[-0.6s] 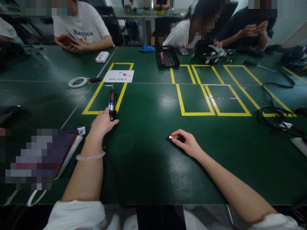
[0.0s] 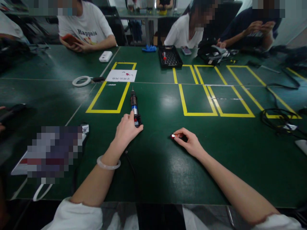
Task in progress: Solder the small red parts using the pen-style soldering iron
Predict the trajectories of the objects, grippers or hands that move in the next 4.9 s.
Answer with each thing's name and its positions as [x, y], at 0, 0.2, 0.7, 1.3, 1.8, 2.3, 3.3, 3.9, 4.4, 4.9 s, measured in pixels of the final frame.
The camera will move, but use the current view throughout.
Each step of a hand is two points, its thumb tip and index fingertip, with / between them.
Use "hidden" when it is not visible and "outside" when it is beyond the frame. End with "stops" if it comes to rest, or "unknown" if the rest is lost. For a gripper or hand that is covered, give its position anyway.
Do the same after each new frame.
black pen-style electric tool with blue label: [134, 110] [149, 113] [170, 117] [171, 118] [170, 116] [152, 109] [109, 102] [114, 102] stops
small red part: [174, 135] [176, 133] [177, 133] [176, 133] [172, 133] [147, 125] [108, 115] [170, 132] [173, 137] [173, 138]
left hand: [142, 125]/[135, 113] [155, 131]/[149, 115] [174, 140]/[170, 121] [175, 141]/[172, 122] [172, 135]/[169, 119] [150, 125]/[146, 112] [113, 116]/[104, 112] [171, 134]/[173, 124] [171, 133]/[171, 138] [174, 141]/[172, 137]

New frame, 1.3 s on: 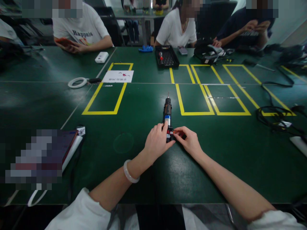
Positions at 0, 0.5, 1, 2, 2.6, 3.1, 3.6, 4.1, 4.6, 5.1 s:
black pen-style electric tool with blue label: [167, 118] [166, 116] [148, 110] [105, 104] [110, 103] stops
small red part: [173, 133] [169, 133] [144, 126] [105, 117] [167, 133] [170, 137] stops
left hand: [173, 141]/[169, 122] [170, 136]/[166, 119] [147, 126]/[143, 113] [109, 118]/[101, 114] [168, 135]/[170, 125] [168, 134]/[169, 138] [171, 141]/[169, 137] [170, 141]/[169, 137] [120, 118]/[110, 105] [114, 122]/[107, 115]
right hand: [175, 135]/[173, 133] [175, 138]/[170, 133] [174, 140]/[169, 133] stops

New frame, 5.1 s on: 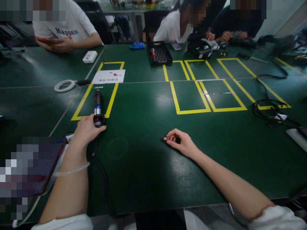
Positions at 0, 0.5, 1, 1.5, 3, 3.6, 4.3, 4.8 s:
black pen-style electric tool with blue label: [98, 108] [138, 112] [166, 119] [166, 118] [97, 109] stops
small red part: [165, 139] [166, 137] [170, 134] [169, 134] [99, 122] [154, 132] [165, 138] [165, 138]
left hand: [106, 126]/[98, 120] [143, 132]/[136, 118] [167, 143]/[163, 124] [171, 137]/[164, 121] [103, 123]/[96, 121] [155, 132]/[156, 132] [164, 136]/[166, 136] [166, 141]/[165, 137]
right hand: [168, 142]/[167, 138] [168, 140]/[168, 137] [171, 137]/[170, 135] [175, 138]/[168, 134] [172, 140]/[166, 140] [170, 141]/[165, 138] stops

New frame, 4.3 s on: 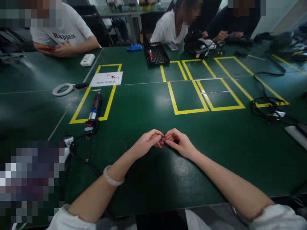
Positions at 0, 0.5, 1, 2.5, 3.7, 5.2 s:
black pen-style electric tool with blue label: [94, 112] [94, 112] [94, 112] [126, 114] [161, 120] [93, 112]
small red part: [163, 139] [163, 139] [163, 140] [164, 137] [166, 135] [94, 126]
left hand: [162, 137]/[163, 137] [163, 142]/[163, 138] [164, 143]/[163, 139] [134, 134]/[126, 120] [165, 144]/[161, 125] [98, 124]/[90, 116]
right hand: [166, 142]/[165, 139] [166, 142]/[166, 139] [166, 143]/[164, 140] [166, 140]/[166, 138] [172, 136]/[168, 133] [171, 138]/[166, 138]

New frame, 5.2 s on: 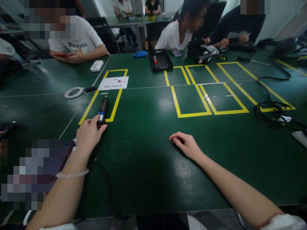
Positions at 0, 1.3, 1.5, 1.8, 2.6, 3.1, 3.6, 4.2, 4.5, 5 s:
black pen-style electric tool with blue label: [102, 114] [102, 114] [102, 114] [102, 114] [102, 114] [104, 114] [106, 115] [157, 119] [168, 120] [168, 121]
small red part: [102, 127] [168, 141] [168, 141] [167, 140] [167, 140] [168, 140] [168, 140] [171, 135] stops
left hand: [105, 125]/[98, 117] [169, 142]/[165, 140] [169, 140]/[167, 140] [168, 143]/[167, 140] [167, 144]/[168, 137] unknown
right hand: [174, 139]/[169, 140] [168, 145]/[167, 141] [168, 145]/[167, 141] [168, 143]/[169, 139] [169, 144]/[169, 141] [170, 143]/[169, 140] [169, 143]/[169, 140] [173, 138]/[172, 135] [174, 137]/[173, 135] [177, 138]/[173, 133]

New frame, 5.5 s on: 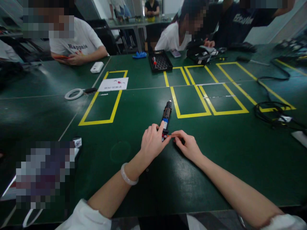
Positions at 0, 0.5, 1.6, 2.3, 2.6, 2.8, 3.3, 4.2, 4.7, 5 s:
black pen-style electric tool with blue label: [166, 120] [137, 118] [100, 114] [101, 114] [101, 114] [101, 114] [101, 114] [101, 114] [100, 114] hidden
small red part: [168, 136] [136, 134] [103, 127] [151, 129] [166, 143] [167, 141] stops
left hand: [170, 137]/[164, 122] [140, 133]/[135, 120] [107, 128]/[101, 127] [151, 126]/[154, 127] [169, 142]/[169, 136] [165, 136]/[166, 140] [169, 144]/[167, 140] [163, 142]/[163, 136] [105, 130]/[96, 122] unknown
right hand: [176, 139]/[172, 136] [174, 140]/[169, 140] [174, 140]/[169, 141] [173, 141]/[169, 140] [167, 147]/[166, 143] [168, 145]/[167, 142] stops

